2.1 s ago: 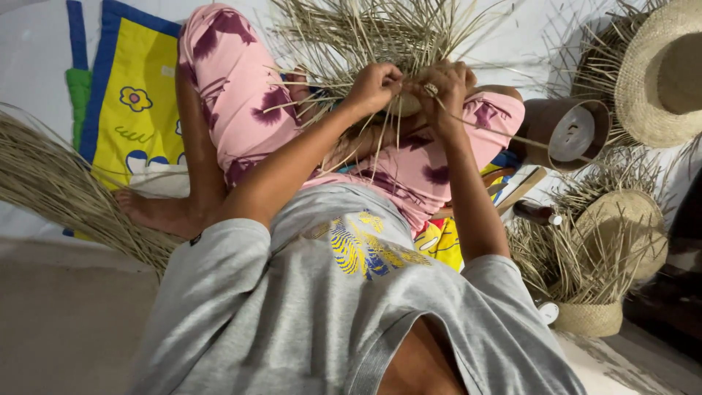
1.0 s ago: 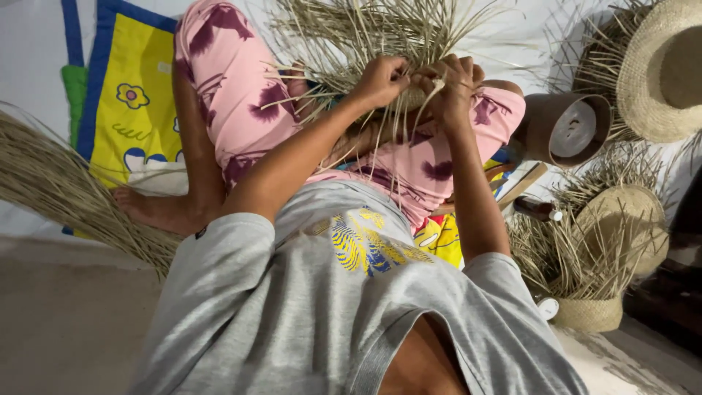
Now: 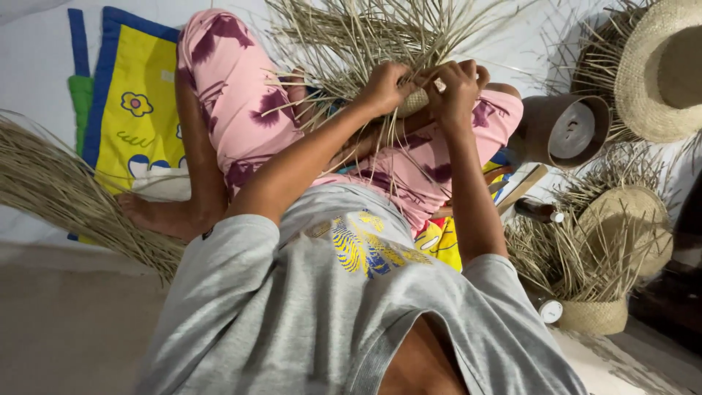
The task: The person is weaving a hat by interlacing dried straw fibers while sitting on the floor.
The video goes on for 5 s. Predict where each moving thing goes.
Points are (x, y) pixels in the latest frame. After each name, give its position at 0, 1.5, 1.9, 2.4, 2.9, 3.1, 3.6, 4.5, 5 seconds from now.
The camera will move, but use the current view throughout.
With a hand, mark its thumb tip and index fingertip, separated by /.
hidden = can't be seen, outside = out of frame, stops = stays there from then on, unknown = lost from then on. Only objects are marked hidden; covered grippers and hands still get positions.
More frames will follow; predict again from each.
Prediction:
left hand: (417, 90)/(414, 87) (417, 84)/(403, 81) (422, 86)/(408, 73) (419, 79)/(395, 84) (417, 89)/(403, 86) (414, 89)/(398, 87) (400, 85)/(403, 71) (393, 82)/(386, 83) (392, 78)/(392, 83)
right hand: (421, 75)/(425, 74) (416, 123)/(400, 120) (430, 84)/(423, 75) (426, 86)/(423, 83) (364, 123)/(354, 114) (361, 121)/(350, 116) (415, 88)/(413, 103) (399, 80)/(395, 79) (390, 89)/(395, 83)

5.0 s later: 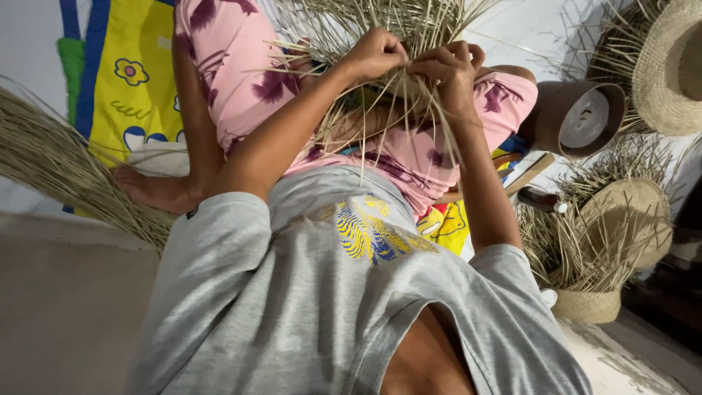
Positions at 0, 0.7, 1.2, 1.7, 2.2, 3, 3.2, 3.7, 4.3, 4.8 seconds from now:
left hand: (402, 61)/(402, 65) (408, 66)/(405, 66) (411, 65)/(406, 70) (412, 66)/(408, 72) (415, 67)/(411, 67) (428, 70)/(409, 77) (417, 70)/(412, 69) (430, 69)/(401, 73) (422, 70)/(417, 65) (429, 70)/(403, 73)
right hand: (401, 72)/(407, 65) (413, 62)/(420, 49) (408, 75)/(413, 67) (407, 73)/(412, 70) (409, 71)/(419, 68) (415, 62)/(422, 69) (413, 66)/(424, 67) (411, 64)/(428, 59) (420, 61)/(429, 64) (421, 57)/(430, 65)

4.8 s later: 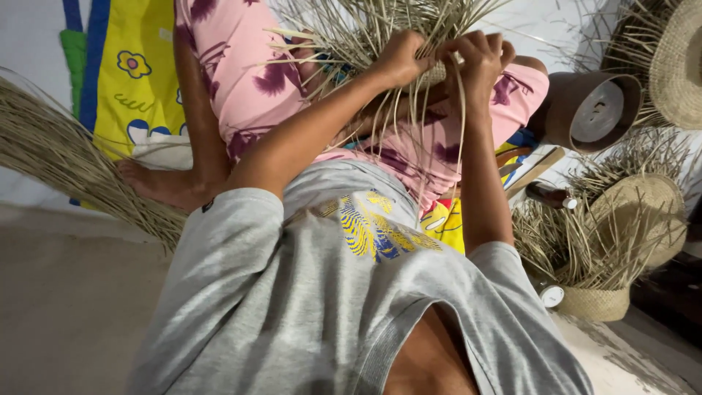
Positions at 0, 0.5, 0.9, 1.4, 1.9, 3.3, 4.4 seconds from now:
left hand: (439, 59)/(412, 62) (430, 59)/(432, 50) (428, 58)/(418, 62) (438, 55)/(424, 52) (430, 44)/(411, 57) (410, 54)/(411, 46) (411, 50)/(408, 53)
right hand: (432, 45)/(441, 55) (433, 55)/(432, 58) (452, 41)/(455, 40) (447, 54)/(444, 40) (412, 65)/(401, 64) (437, 61)/(433, 71) (405, 61)/(413, 54)

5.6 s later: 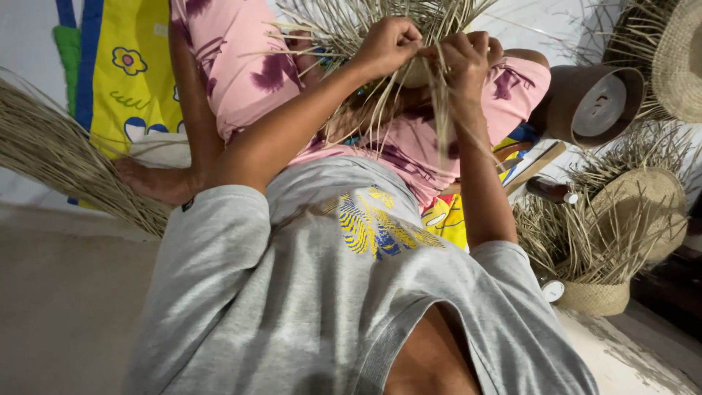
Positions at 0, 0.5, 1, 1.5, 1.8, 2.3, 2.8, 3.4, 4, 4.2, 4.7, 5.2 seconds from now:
left hand: (418, 45)/(416, 48) (426, 46)/(415, 53) (421, 42)/(418, 49) (419, 48)/(418, 48) (429, 47)/(415, 52) (440, 49)/(408, 52) (422, 46)/(409, 49) (428, 48)/(423, 48) (429, 53)/(428, 47) (428, 45)/(425, 46) (434, 45)/(433, 26) (423, 30)/(425, 30)
right hand: (419, 46)/(424, 44) (421, 43)/(425, 45) (427, 56)/(425, 57) (424, 49)/(435, 48) (422, 41)/(434, 40) (437, 45)/(431, 51) (426, 56)/(429, 59) (426, 57)/(438, 64) (432, 37)/(443, 42) (439, 44)/(450, 48) (445, 47)/(440, 35) (424, 51)/(423, 47)

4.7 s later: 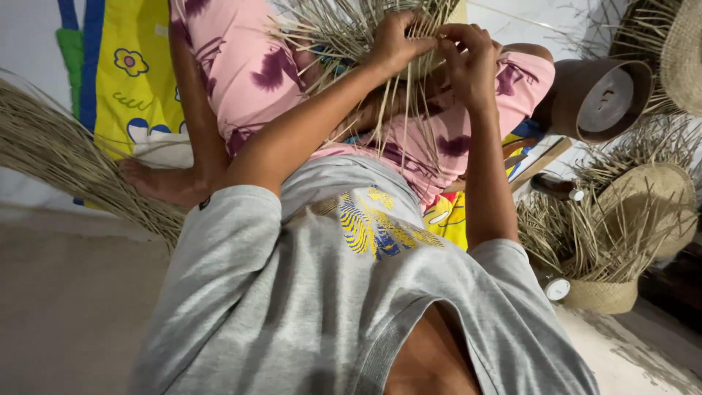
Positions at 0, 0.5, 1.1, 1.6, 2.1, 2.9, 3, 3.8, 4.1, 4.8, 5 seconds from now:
left hand: (433, 44)/(431, 24) (421, 28)/(424, 29) (431, 49)/(434, 4) (417, 52)/outside (403, 45)/(401, 39) (411, 41)/(407, 40) (410, 42)/(409, 42) (412, 38)/(408, 44) (417, 40)/(414, 45) (421, 39)/(417, 42) (432, 41)/(417, 46)
right hand: (444, 45)/(439, 34) (423, 50)/(421, 46) (370, 90)/(367, 78) (431, 55)/(421, 75) (435, 56)/(428, 67) (416, 36)/(423, 32) (417, 37)/(426, 39) (416, 38)/(421, 29) (426, 34)/(428, 37) (424, 48)/(427, 51) (427, 35)/(432, 40)

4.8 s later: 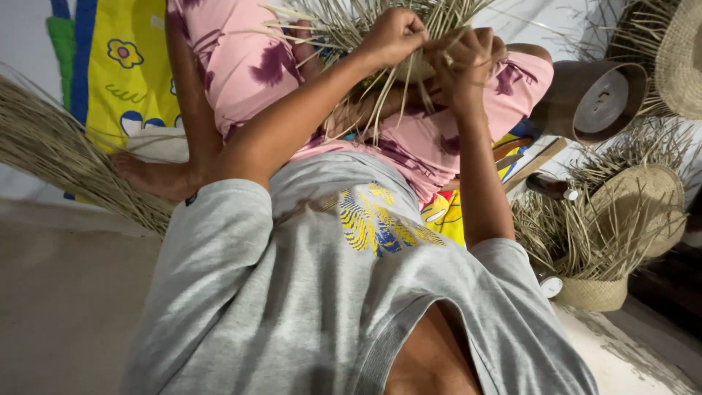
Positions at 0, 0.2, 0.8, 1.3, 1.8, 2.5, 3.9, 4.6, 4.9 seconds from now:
left hand: (424, 38)/(420, 41) (435, 41)/(420, 45) (435, 38)/(418, 47) (426, 42)/(414, 47) (426, 40)/(426, 42) (431, 46)/(428, 44) (439, 46)/(435, 28) (436, 40)/(421, 47) (443, 38)/(438, 36)
right hand: (427, 47)/(430, 50) (430, 33)/(435, 39) (435, 32)/(437, 40) (440, 42)/(436, 51) (451, 52)/(430, 58) (439, 36)/(443, 47) (462, 53)/(451, 35) (380, 66)/(375, 65) (375, 61)/(373, 56)

